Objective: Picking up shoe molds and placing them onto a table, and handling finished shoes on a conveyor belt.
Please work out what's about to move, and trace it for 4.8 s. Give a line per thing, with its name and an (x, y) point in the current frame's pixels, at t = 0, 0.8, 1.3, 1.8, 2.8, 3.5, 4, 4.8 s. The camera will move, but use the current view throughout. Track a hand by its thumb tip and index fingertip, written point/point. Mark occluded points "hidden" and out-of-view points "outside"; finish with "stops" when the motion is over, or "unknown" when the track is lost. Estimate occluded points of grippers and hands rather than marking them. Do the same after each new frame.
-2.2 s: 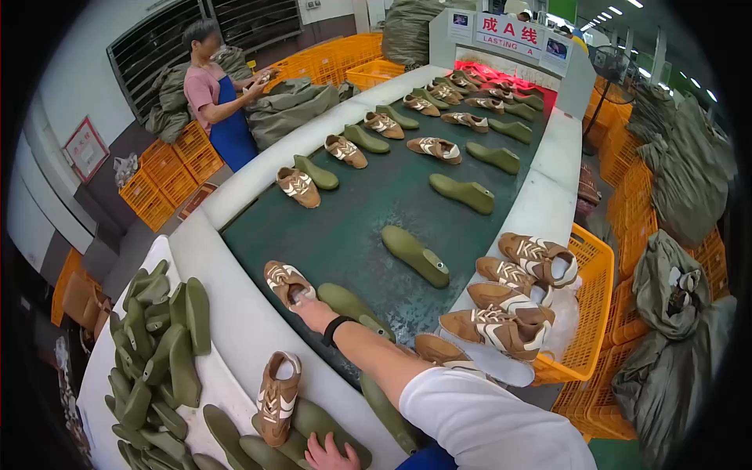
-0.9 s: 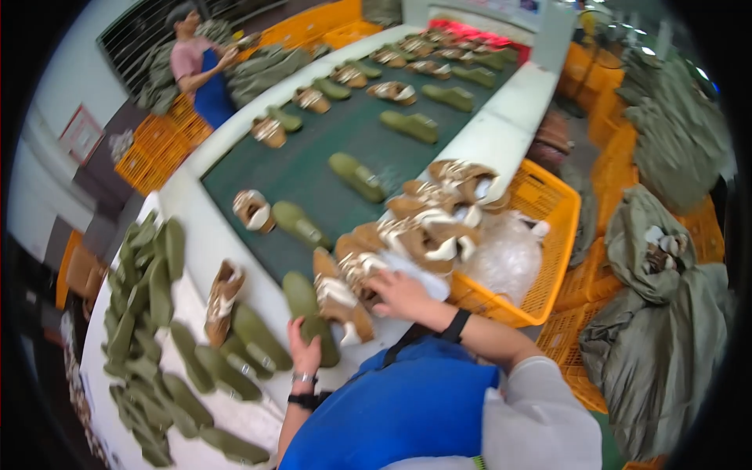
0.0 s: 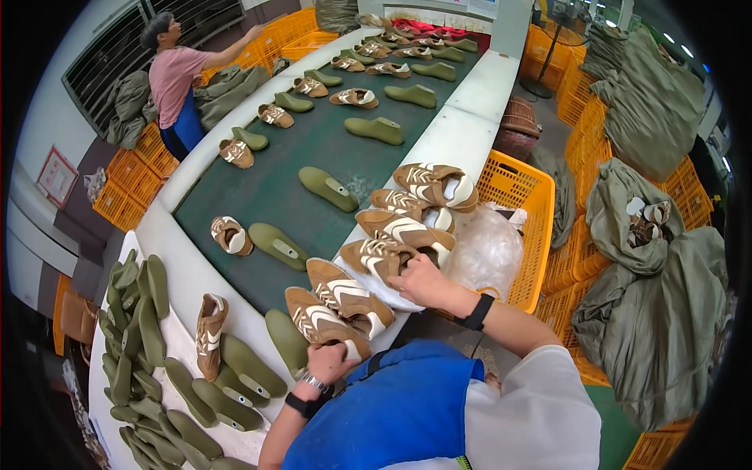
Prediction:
brown sneaker with white stripes: (210, 335) (210, 335) (212, 319) (283, 354) (242, 405) (267, 380) (295, 347) (291, 366)
brown sneaker with white stripes: (325, 325) (349, 297) stops
green shoe mold: (253, 367) (253, 367) (253, 367) (253, 367) (253, 367) (253, 367) (246, 360) (288, 364)
green shoe mold: (237, 387) (237, 387) (237, 387) (237, 387) (237, 387) (237, 387) (216, 371) (271, 382)
left hand: (358, 361)/(342, 356) (280, 324)/(264, 306) (201, 343)/(206, 346) (210, 373)/(236, 369) (276, 412)/(246, 400) (278, 426)/(260, 416) (257, 362)/(243, 363) (260, 400)/(239, 393)
right hand: (400, 293)/(390, 278) (401, 262)/(388, 248) (345, 304)/(328, 292) (299, 275)/(293, 297) (302, 431)/(279, 423) (281, 358)/(260, 351) (321, 330)/(306, 315) (303, 353)/(291, 341)

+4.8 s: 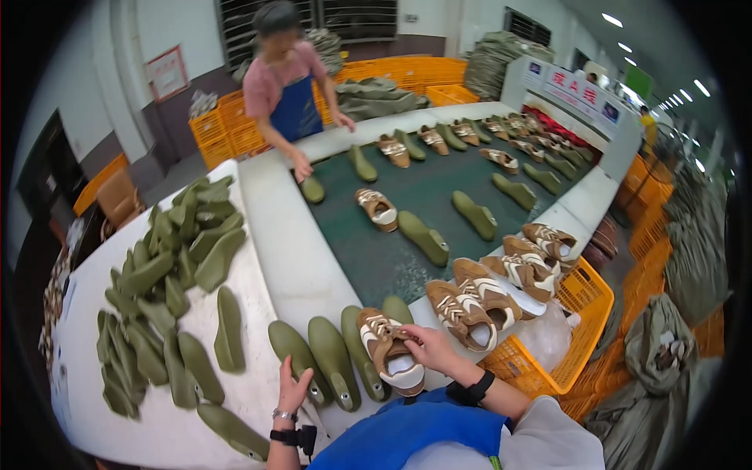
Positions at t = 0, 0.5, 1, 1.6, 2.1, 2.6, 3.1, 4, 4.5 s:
brown sneaker with white stripes: (390, 350) (390, 341) (394, 319) (302, 345) (292, 348) (290, 353) (297, 351) (365, 322) (360, 252)
green shoe mold: (397, 311) (397, 311) (400, 322) (404, 336) (399, 327) (354, 251) (362, 248) (386, 253) (386, 253)
green shoe mold: (298, 362) (303, 346) stops
green shoe mold: (229, 330) (229, 324) (268, 346) stops
left hand: (306, 373)/(283, 357) (242, 355)/(214, 337) (278, 378)/(252, 357) (304, 358)/(293, 337) (306, 363)/(283, 346) (307, 375)/(282, 361) (312, 368)/(282, 354) (300, 372)/(285, 358) (309, 420)/(288, 413)
right hand: (407, 343)/(401, 329) (408, 335)/(402, 320) (412, 315)/(409, 300) (399, 371)/(394, 349) (394, 371)/(389, 351) (367, 269)/(357, 257) (370, 277)/(361, 265) (391, 351)/(386, 339) (362, 248)/(364, 242)

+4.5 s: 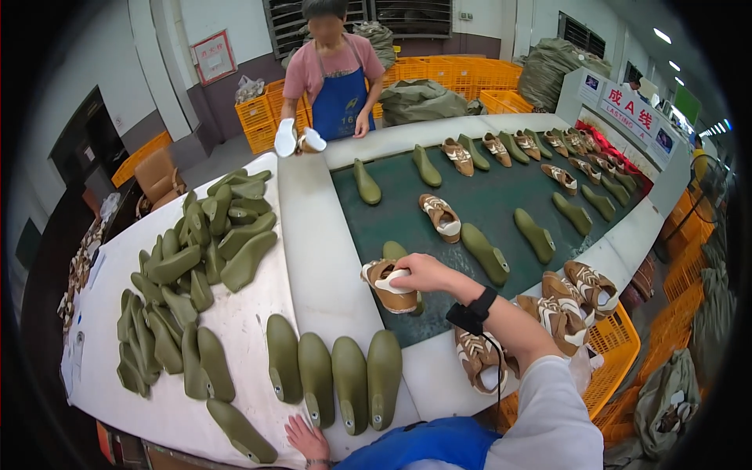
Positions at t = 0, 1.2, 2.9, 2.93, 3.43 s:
brown sneaker with white stripes: (390, 284) (369, 233) (383, 229) stops
green shoe mold: (242, 431) hidden (225, 427) (235, 434) (311, 436)
left hand: (314, 428)/(295, 418) (315, 414)/(299, 403) (264, 428)/(240, 419) (258, 429)/(235, 420) (329, 447)/(307, 436)
right hand: (393, 280)/(396, 272) (398, 273)/(388, 263) (373, 398)/(369, 382) (374, 398)/(369, 382) (385, 402)/(374, 381)

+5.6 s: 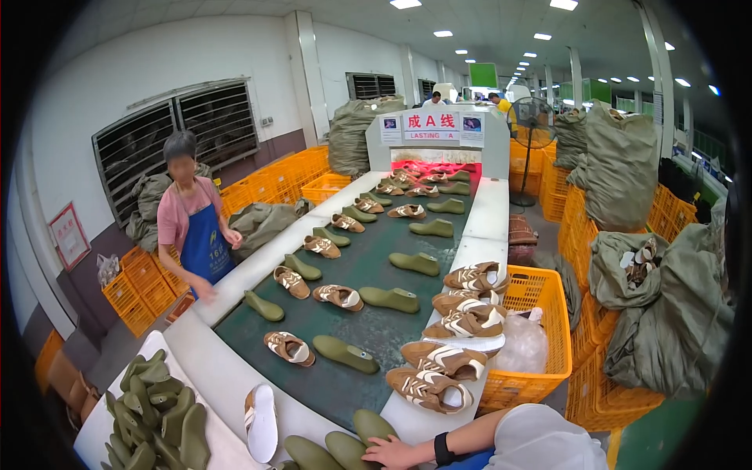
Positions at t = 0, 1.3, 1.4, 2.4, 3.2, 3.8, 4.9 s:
green shoe mold: (195, 437) (193, 432) (193, 431) outside outside stops
left hand: outside (213, 465)/(187, 444) (214, 463)/(184, 443) outside unknown
right hand: (387, 469)/(364, 460) (405, 458)/(383, 448) (405, 458)/(383, 448) (402, 453)/(377, 444) stops

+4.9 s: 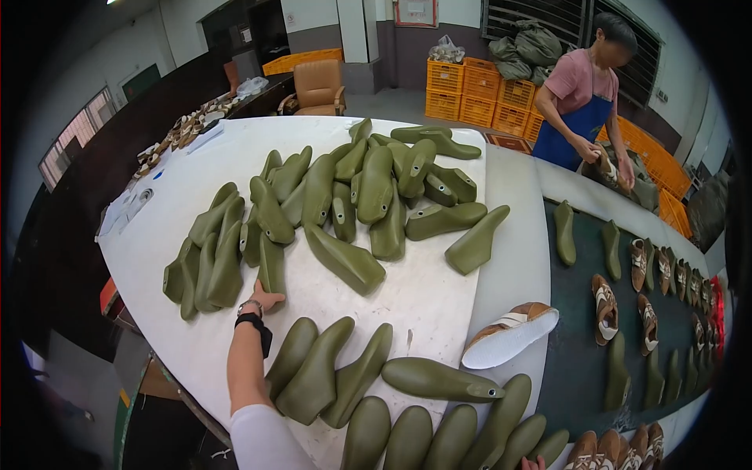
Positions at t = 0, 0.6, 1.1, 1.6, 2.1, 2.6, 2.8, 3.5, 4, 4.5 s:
brown sneaker with white stripes: (583, 452) (583, 452) (583, 452) (583, 452) (583, 452) outside outside outside outside outside
brown sneaker with white stripes: hidden (456, 319) (456, 319) (456, 319) (456, 319) (456, 319) (451, 320) (511, 286) outside hidden
green shoe mold: (271, 264) (437, 444) (619, 412) (572, 368) (605, 398) stops
left hand: (284, 297)/(259, 280) outside/(405, 463) outside/(523, 464) outside/(501, 467) outside/(498, 460) (510, 436)/(509, 410) (478, 352)/(483, 321) (493, 318)/(493, 294) outside outside

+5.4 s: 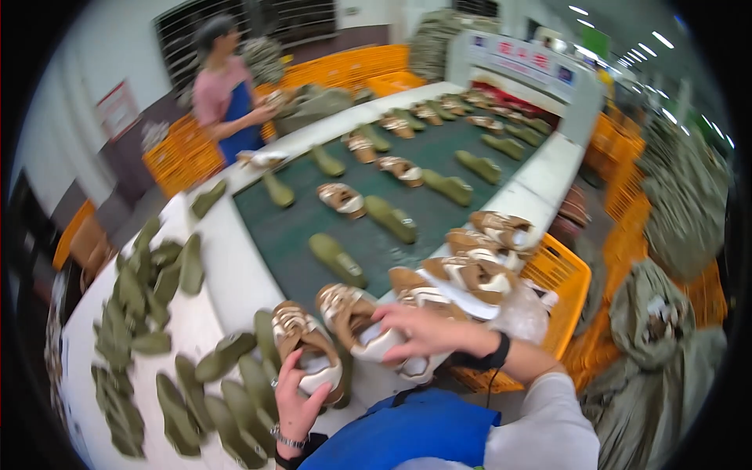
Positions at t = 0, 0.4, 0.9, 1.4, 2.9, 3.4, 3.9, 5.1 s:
brown sneaker with white stripes: (358, 323) (292, 232) (291, 245) (297, 239) stops
brown sneaker with white stripes: (308, 350) (258, 377) (248, 355) (267, 330) (348, 331) (348, 331) hidden hidden
left hand: (329, 388)/(310, 381) (279, 407)/(263, 405) (263, 377)/(250, 373) (290, 360)/(275, 354) (515, 397)/(530, 379) (598, 392)/(607, 381) (620, 373)/(626, 369) (585, 209)/(578, 200)
right hand: (388, 358)/(382, 333) (306, 252)/(303, 237) (306, 264)/(304, 254) (292, 365)/(276, 349) (534, 420)/(534, 413) (580, 429)/(581, 425) (612, 408)/(608, 406) (609, 225)/(610, 227)

